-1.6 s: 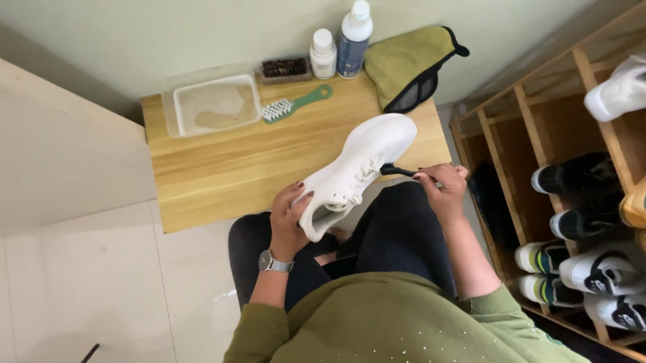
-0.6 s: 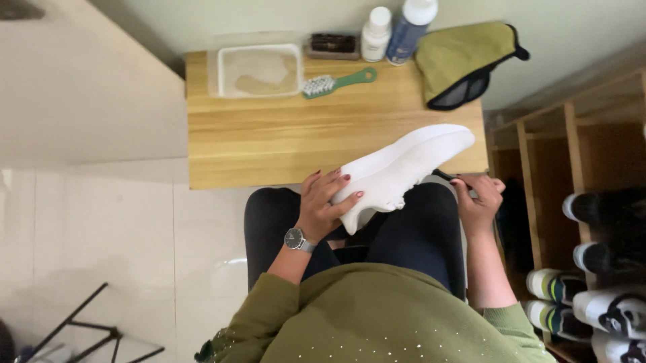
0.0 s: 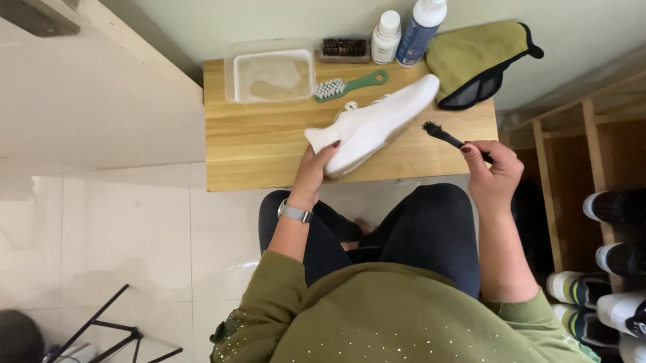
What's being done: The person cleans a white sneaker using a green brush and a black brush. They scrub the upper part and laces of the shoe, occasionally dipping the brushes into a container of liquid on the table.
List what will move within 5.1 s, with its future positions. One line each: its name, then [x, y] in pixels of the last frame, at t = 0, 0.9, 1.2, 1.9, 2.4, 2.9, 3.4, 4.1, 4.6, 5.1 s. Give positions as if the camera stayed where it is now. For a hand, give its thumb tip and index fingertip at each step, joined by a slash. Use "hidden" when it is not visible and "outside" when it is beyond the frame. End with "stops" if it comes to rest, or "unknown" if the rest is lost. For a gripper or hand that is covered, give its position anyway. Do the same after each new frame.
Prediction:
white lace-up sneaker: [373, 123] [399, 141] stops
thin black brush: [452, 140] [433, 169] [416, 172] [461, 154] [451, 155] [427, 166] [419, 170] [461, 151] [438, 157] [423, 169]
left hand: [337, 137]/[329, 136] [364, 186]/[344, 137] [363, 191]/[350, 141] stops
right hand: [465, 142]/[467, 149] [439, 170]/[447, 171] [419, 172]/[429, 173] [471, 153]/[477, 161] [464, 152]/[468, 158] [438, 167]/[441, 169] [426, 173]/[427, 178] [472, 149]/[473, 157] [471, 161]/[464, 169] [426, 170]/[431, 174]

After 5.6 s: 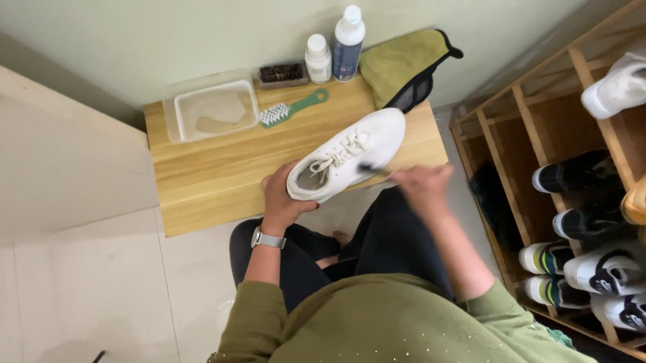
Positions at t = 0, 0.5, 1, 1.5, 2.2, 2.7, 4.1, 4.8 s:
white lace-up sneaker: [348, 155] [350, 154] [354, 146] [352, 141] [359, 151] stops
thin black brush: [386, 173] [402, 161] [396, 160] [399, 163] [385, 167] [386, 165] [400, 158] [374, 176]
left hand: [323, 207]/[305, 164] [323, 207]/[307, 162] [325, 194]/[316, 162] [327, 195]/[310, 161] [325, 195]/[313, 155] stops
right hand: [393, 174]/[402, 178] [406, 162]/[410, 166] [402, 162]/[411, 166] [400, 165]/[415, 167] [389, 166]/[401, 171] [391, 164]/[399, 172] [402, 159]/[410, 166] [373, 181]/[389, 180]

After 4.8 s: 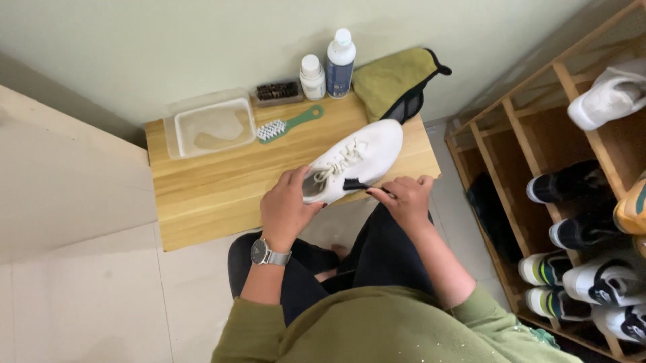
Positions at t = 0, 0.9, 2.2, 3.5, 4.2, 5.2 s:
thin black brush: [369, 188] [373, 180] [400, 161] [372, 184] [424, 160] [253, 122]
right hand: [368, 192]/[385, 191] [377, 182]/[386, 182] [401, 160]/[407, 173] [373, 186]/[387, 189] [435, 151]/[414, 167] [259, 114]/[269, 120]

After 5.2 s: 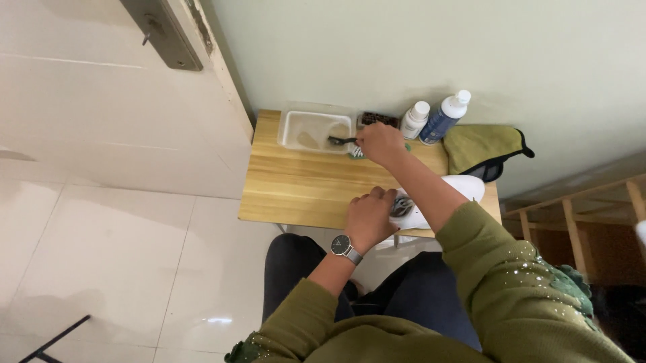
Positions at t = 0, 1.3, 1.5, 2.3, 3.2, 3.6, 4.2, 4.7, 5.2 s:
thin black brush: [351, 140] [379, 134] [453, 184] [469, 237] [455, 223] [436, 226] [438, 228] [438, 229] [453, 229]
left hand: [394, 228]/[393, 194] [395, 225]/[392, 192] [400, 222]/[395, 190] [445, 216]/[425, 167] [425, 203]/[409, 167] [433, 202]/[422, 168] [425, 206]/[419, 172] [429, 205]/[422, 170] [430, 205]/[426, 172]
right hand: [360, 136]/[364, 144] [393, 145]/[389, 142] [461, 193]/[458, 185] [472, 243]/[474, 236] [452, 220]/[457, 225] [426, 227]/[438, 229] [432, 229]/[442, 232] [429, 229]/[439, 233] [446, 224]/[452, 234]

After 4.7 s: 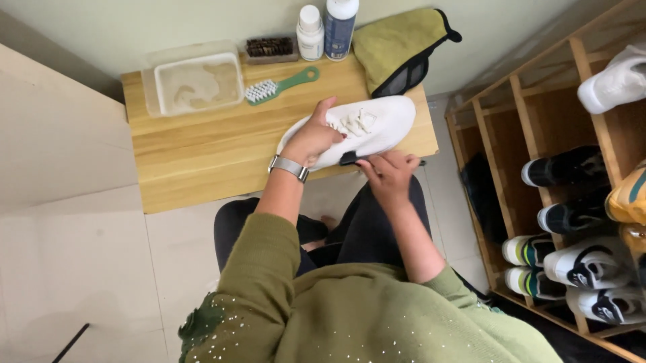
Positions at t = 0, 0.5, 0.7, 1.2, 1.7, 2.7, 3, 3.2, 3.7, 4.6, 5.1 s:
thin black brush: [366, 158] [382, 154] [405, 140] [414, 138] [407, 144] [374, 149] [355, 158] [373, 148] [386, 146] [397, 159] [400, 158]
left hand: [345, 138]/[332, 96] [348, 137]/[338, 97] [348, 139]/[338, 98] [348, 138]/[338, 98] [348, 139]/[340, 98] [350, 133]/[340, 98] [349, 134]/[340, 98] [348, 131]/[339, 96] [355, 139]/[337, 94] [296, 210]/[303, 200] [303, 199]/[305, 190]
right hand: [357, 161]/[369, 162] [373, 151]/[382, 160] [402, 137]/[407, 148] [413, 136]/[414, 148] [403, 141]/[413, 154] [370, 149]/[380, 156] [347, 160]/[362, 162] [369, 148]/[379, 151] [378, 144]/[389, 150] [393, 154]/[397, 165] [403, 156]/[399, 165]

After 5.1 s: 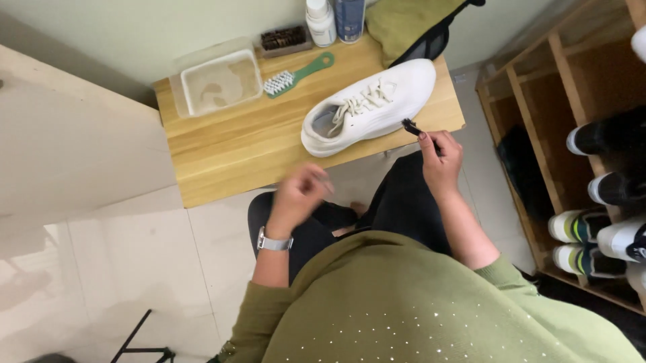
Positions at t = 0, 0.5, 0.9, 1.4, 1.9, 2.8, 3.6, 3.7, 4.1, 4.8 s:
white lace-up sneaker: [368, 108] [370, 109] [369, 112] [377, 114] [382, 115] [385, 117] [386, 119] [386, 118] [386, 118] [387, 112]
thin black brush: [421, 134] [412, 134] [396, 132] [388, 143] [401, 141] [442, 115] [440, 118] [434, 122] [434, 127] [422, 132]
left hand: [325, 183]/[326, 174] [356, 144]/[320, 118] [351, 141]/[320, 123] [351, 140]/[328, 128] [355, 145]/[332, 131] [365, 153]/[337, 133] [366, 155]/[339, 132] [364, 155]/[339, 133] [363, 159]/[339, 133] [368, 161]/[338, 128]
right hand: [424, 132]/[420, 141] [409, 133]/[412, 139] [392, 132]/[403, 136] [382, 143]/[388, 151] [394, 138]/[400, 147] [443, 113]/[443, 123] [440, 116]/[439, 126] [434, 119]/[434, 128] [434, 121]/[434, 130] [420, 130]/[422, 141]

